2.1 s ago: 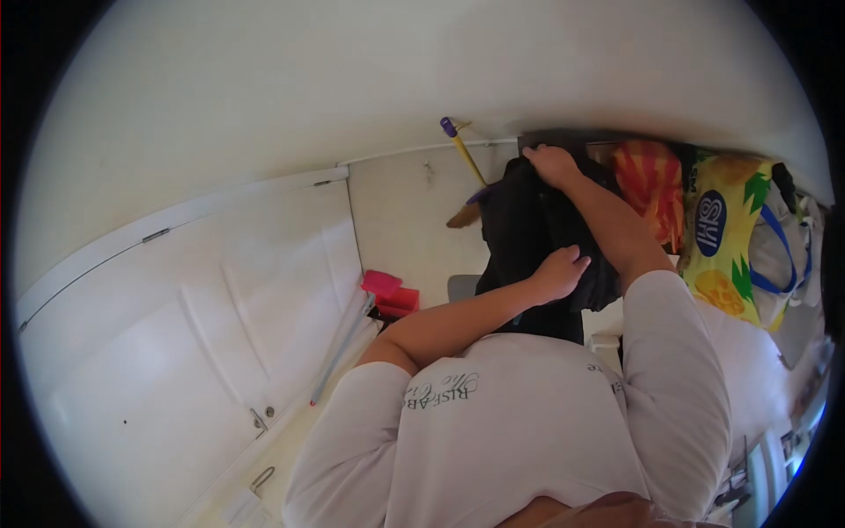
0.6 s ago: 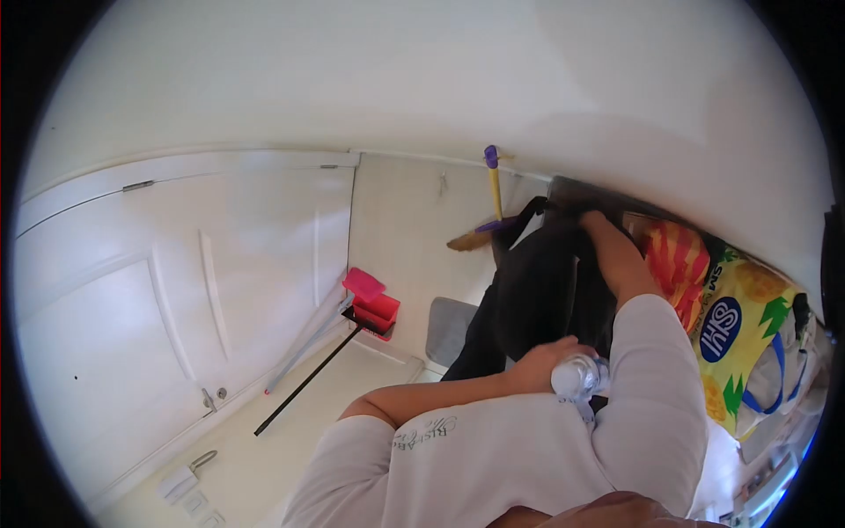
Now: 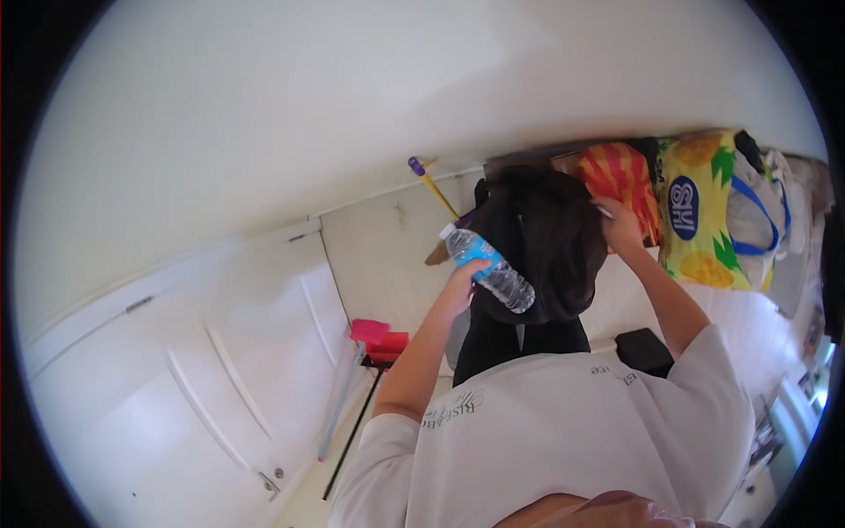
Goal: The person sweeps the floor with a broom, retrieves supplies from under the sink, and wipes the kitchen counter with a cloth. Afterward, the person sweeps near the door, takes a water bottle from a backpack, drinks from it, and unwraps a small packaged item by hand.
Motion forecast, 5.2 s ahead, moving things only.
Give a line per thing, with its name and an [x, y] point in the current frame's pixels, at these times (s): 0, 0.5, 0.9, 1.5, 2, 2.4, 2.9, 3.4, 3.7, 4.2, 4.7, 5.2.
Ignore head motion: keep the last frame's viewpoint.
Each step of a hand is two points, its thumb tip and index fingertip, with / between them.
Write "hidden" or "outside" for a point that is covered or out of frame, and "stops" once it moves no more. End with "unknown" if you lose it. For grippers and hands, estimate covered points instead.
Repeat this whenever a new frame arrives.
black backpack: [541, 238] [557, 205] [562, 223] stops
water bottle with blue label: [490, 269] [567, 255] [634, 209] [662, 236] [764, 390] [798, 373] hidden hidden hidden hidden hidden hidden
small round wrapped white item: [602, 210] [594, 227] [625, 361] [639, 447] [717, 462] [749, 454] hidden hidden hidden [761, 458] stops
left hand: [485, 265]/[488, 257] [571, 251]/[569, 233] [647, 201]/[640, 191] [676, 251]/[664, 226] [763, 398]/[767, 382] [793, 384]/[796, 375] unknown
right hand: [601, 214]/[596, 197] [577, 231]/[584, 189] [618, 357]/[628, 341] [633, 441]/[644, 435] [718, 458]/[721, 455] [749, 451]/[752, 452] [737, 451]/[737, 458] unknown

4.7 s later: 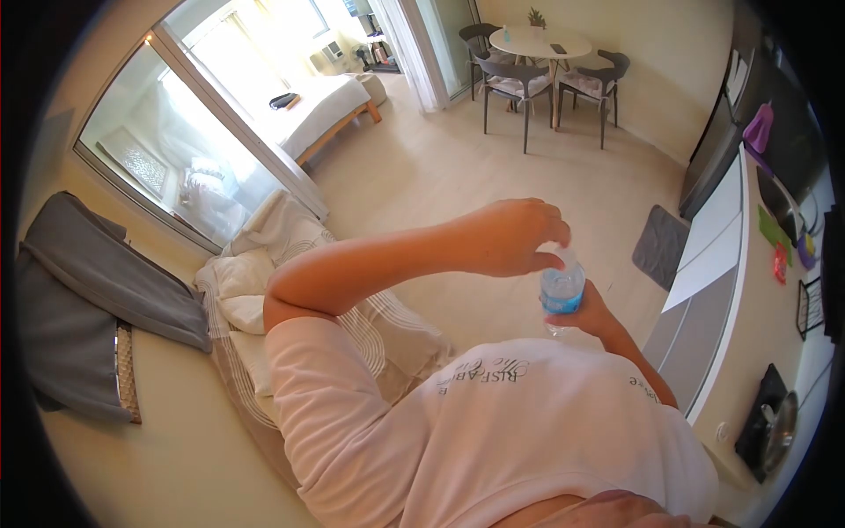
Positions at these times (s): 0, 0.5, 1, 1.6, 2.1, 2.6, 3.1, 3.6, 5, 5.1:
water bottle with blue label: [561, 290] [549, 299] [564, 297] [640, 332] [700, 360] [764, 391] [754, 363] [735, 358] [764, 445] [765, 449]
left hand: [552, 266]/[562, 247] [538, 272]/[524, 255] [555, 277]/[564, 261] [672, 233]/[622, 301] outside/[600, 465] unknown
right hand: [549, 321]/[548, 286] [539, 327]/[540, 288] [551, 331]/[551, 287] [600, 368]/[588, 300] [658, 326]/[656, 288] [716, 284]/[732, 250] [706, 252]/[714, 212] [690, 240]/[691, 203] [737, 295]/[747, 257] [739, 295]/[754, 254]

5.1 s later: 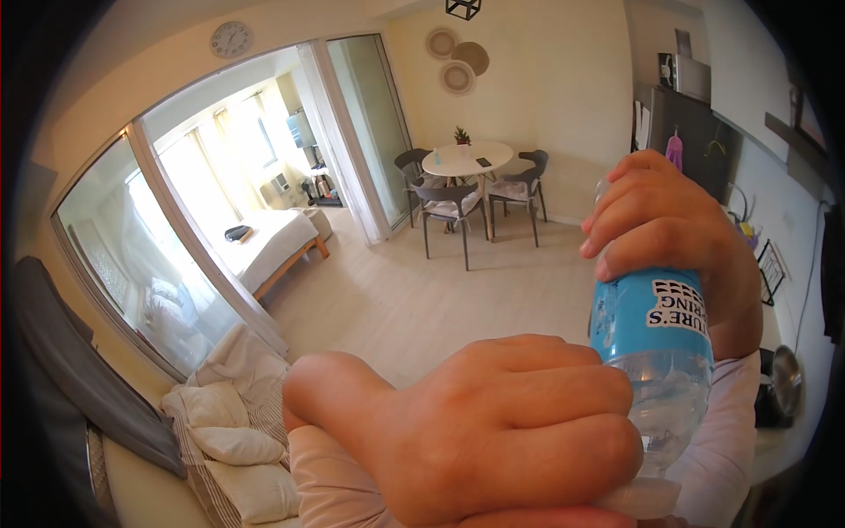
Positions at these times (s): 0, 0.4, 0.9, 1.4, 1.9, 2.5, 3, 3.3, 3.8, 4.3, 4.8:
water bottle with blue label: [652, 330] [656, 328] [650, 329] [614, 381] [611, 346] [694, 352] [742, 332] stops
small round wrapped white item: [726, 422] [726, 422] [726, 422] [726, 422] [726, 422] [726, 422] [726, 422] [727, 425] [726, 421] [733, 476] hidden
left hand: outside/[593, 462] outside/[608, 453] outside/[599, 453] [637, 383]/[639, 319] [622, 311]/[624, 293] [719, 316]/[719, 308] [756, 319]/[761, 310] [754, 320]/[758, 312] [743, 335]/[754, 324] [738, 470]/[750, 469] unknown
right hand: [619, 293]/[618, 272] [627, 295]/[624, 270] [619, 295]/[614, 274] [605, 392]/[582, 338] [615, 365]/[628, 340] [688, 360]/[699, 344] [725, 370]/[745, 358] [721, 415]/[735, 407] [729, 403]/[743, 410] [740, 463]/[758, 464] unknown

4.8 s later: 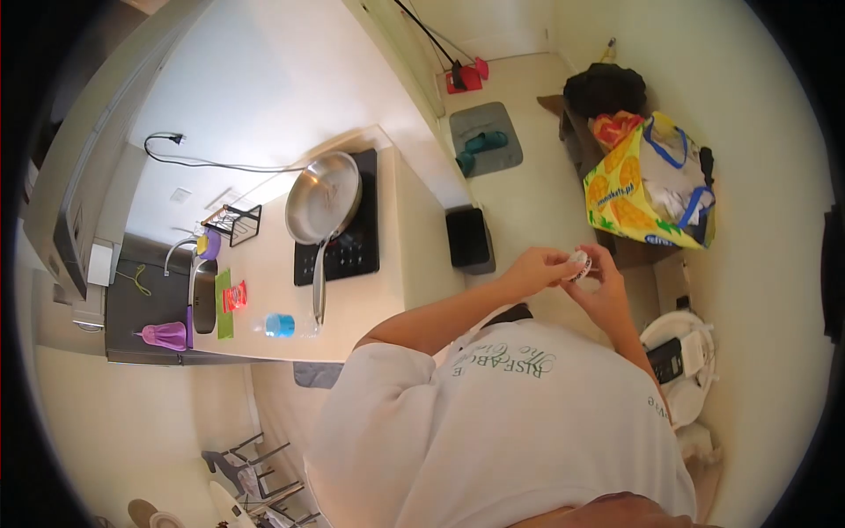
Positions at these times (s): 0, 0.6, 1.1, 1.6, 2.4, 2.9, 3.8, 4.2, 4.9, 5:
small round wrapped white item: [578, 265] [557, 87] [539, 20] outside outside outside outside outside stops
left hand: [577, 268]/[577, 267] [544, 77]/[545, 81] [531, 11]/[533, 16] outside outside outside outside stops
right hand: [567, 285]/[582, 248] [549, 88]/[551, 70] [535, 15]/[532, 8] outside outside outside outside outside outside outside

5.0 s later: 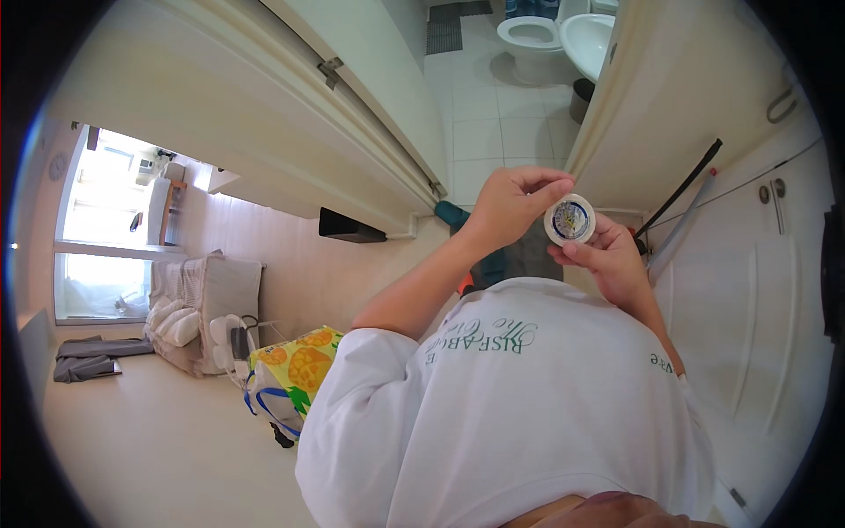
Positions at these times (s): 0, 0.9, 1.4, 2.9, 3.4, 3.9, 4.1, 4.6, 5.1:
small round wrapped white item: [570, 220] [563, 230] [575, 222] [580, 227] [580, 239] [587, 230] [585, 233] [588, 232] [589, 226]
left hand: [565, 184]/[566, 183] [568, 191]/[566, 188] [556, 221]/[559, 206] [563, 218]/[564, 210] [556, 242]/[556, 233] [572, 239]/[569, 223] [573, 240]/[572, 231] [569, 252]/[580, 248] [565, 248]/[583, 242]
right hand: [567, 243]/[560, 217] [595, 216]/[554, 219] [605, 218]/[566, 204] [595, 241]/[586, 210] [592, 247]/[576, 204] [614, 221]/[577, 197] [602, 214]/[569, 205] [605, 201]/[572, 207] [610, 194]/[578, 203]

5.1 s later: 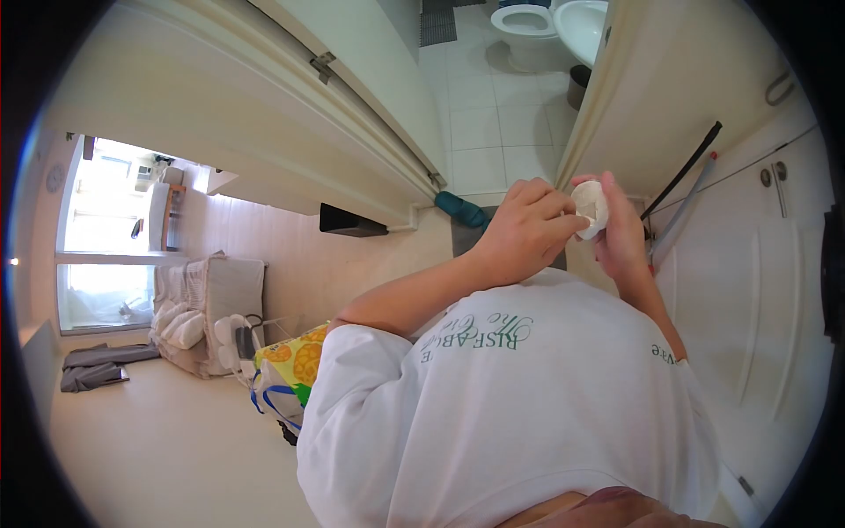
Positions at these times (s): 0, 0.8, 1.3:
small round wrapped white item: [589, 209] [610, 196] [591, 199]
left hand: [565, 232]/[584, 225] [574, 234]/[575, 219] [576, 195]/[575, 183]
right hand: [609, 176]/[577, 186] [642, 166]/[607, 165] [617, 169]/[591, 174]

